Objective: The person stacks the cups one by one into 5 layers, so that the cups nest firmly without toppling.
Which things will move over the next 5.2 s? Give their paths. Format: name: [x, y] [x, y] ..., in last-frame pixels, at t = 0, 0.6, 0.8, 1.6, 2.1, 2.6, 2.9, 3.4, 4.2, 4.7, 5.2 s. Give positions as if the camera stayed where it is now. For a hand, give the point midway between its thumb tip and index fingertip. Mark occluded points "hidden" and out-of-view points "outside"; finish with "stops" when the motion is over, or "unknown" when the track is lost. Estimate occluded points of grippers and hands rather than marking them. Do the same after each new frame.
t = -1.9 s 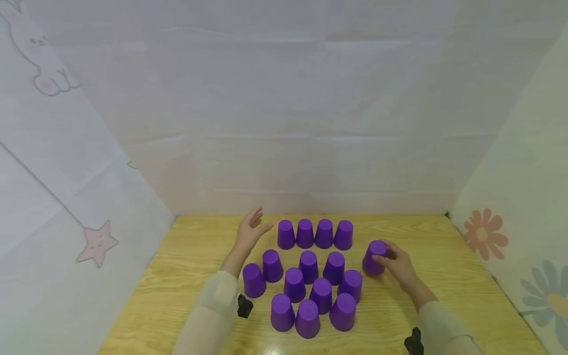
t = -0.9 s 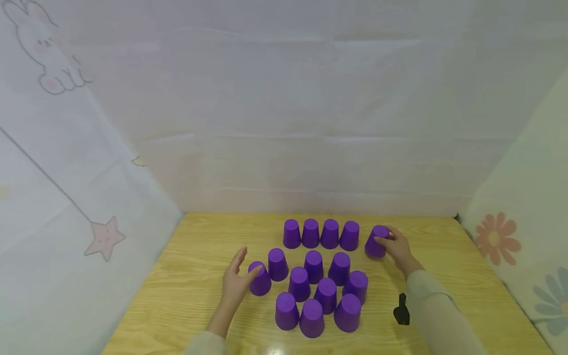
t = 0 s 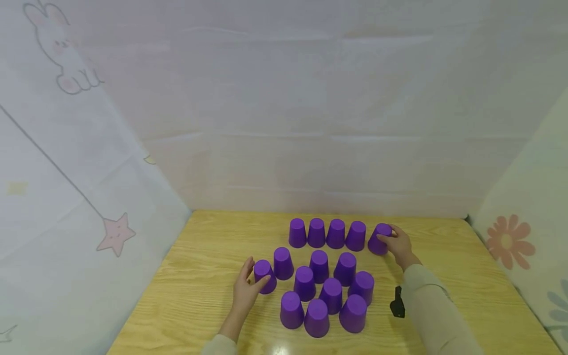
purple plastic cup: [264, 276] [265, 276] [265, 276] [265, 278] [262, 278] [255, 271] [251, 262] [250, 250] [268, 224] [283, 213] [301, 206]
left hand: [253, 267] [255, 269] [257, 270] [257, 271] [254, 270] [247, 263] [243, 254] [243, 242] [263, 216] [278, 204] [296, 197]
right hand: [374, 229] [375, 230] [373, 231] [374, 233] [375, 233] [376, 236] [380, 239] [378, 245] [374, 254] [372, 261] [372, 277]

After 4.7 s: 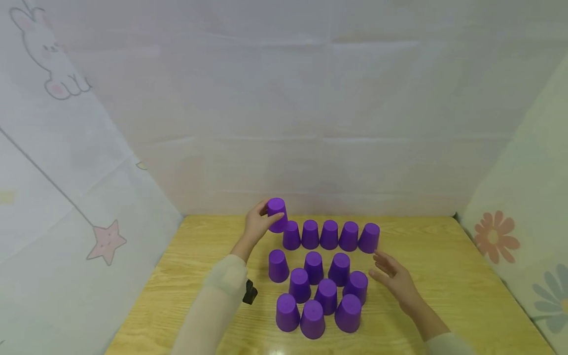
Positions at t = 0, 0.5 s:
purple plastic cup: [277, 215] [295, 208]
left hand: [272, 206] [289, 199]
right hand: [365, 261] [366, 276]

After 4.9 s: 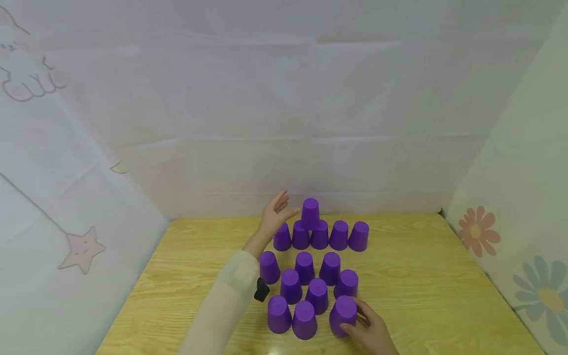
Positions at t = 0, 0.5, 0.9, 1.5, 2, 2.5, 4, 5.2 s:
purple plastic cup: [343, 316] [349, 310] [350, 296] [348, 278] [353, 254] [355, 236] [339, 217] hidden
left hand: [285, 199] [278, 216] [269, 229] [268, 255] [269, 278] [271, 297] [275, 307] [274, 308]
right hand: [336, 309] [342, 303] [343, 289] [340, 271] [346, 249] [346, 232] [333, 211] unknown

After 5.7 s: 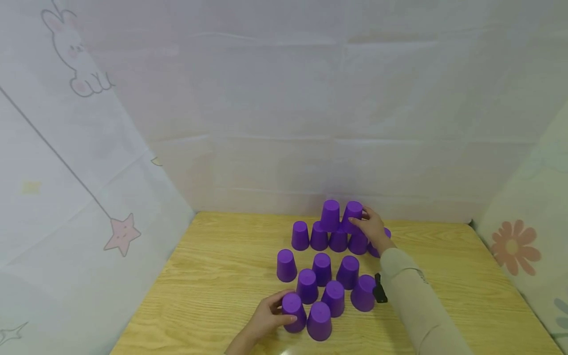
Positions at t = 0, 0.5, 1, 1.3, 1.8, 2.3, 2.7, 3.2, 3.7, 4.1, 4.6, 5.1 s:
purple plastic cup: [294, 312] [288, 309] [287, 300] [285, 289] [288, 271] [290, 256] [290, 244] [294, 231] [297, 220] [299, 216] [303, 212] [308, 212]
left hand: [289, 304] [284, 300] [281, 289] [281, 279] [284, 263] [287, 248] [286, 237] [290, 223] [293, 210] [294, 206] [298, 203] [303, 203]
right hand: [348, 212] [353, 214] [354, 216] [355, 217] [358, 223] [357, 231] [358, 245] [360, 258] [359, 271] [359, 276] [357, 281] [357, 282]

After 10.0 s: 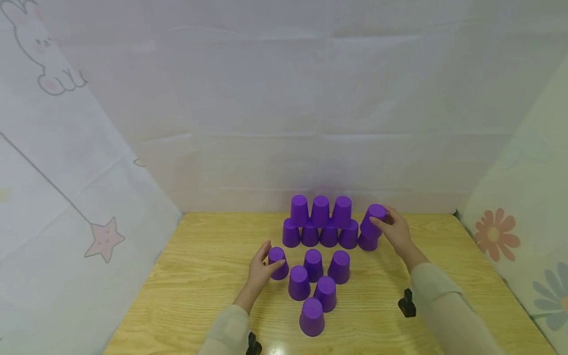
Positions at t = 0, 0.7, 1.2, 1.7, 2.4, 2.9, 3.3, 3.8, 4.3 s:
purple plastic cup: [278, 263] [278, 263] [278, 263] [278, 263] [278, 264] [269, 252] [263, 233] [267, 212] [274, 199]
left hand: [269, 251] [270, 254] [271, 255] [271, 256] [271, 256] [262, 243] [257, 226] [262, 204] [269, 190]
right hand: [367, 212] [364, 210] [362, 208] [360, 208] [362, 211] [362, 210] [367, 213] [367, 218] [361, 231]

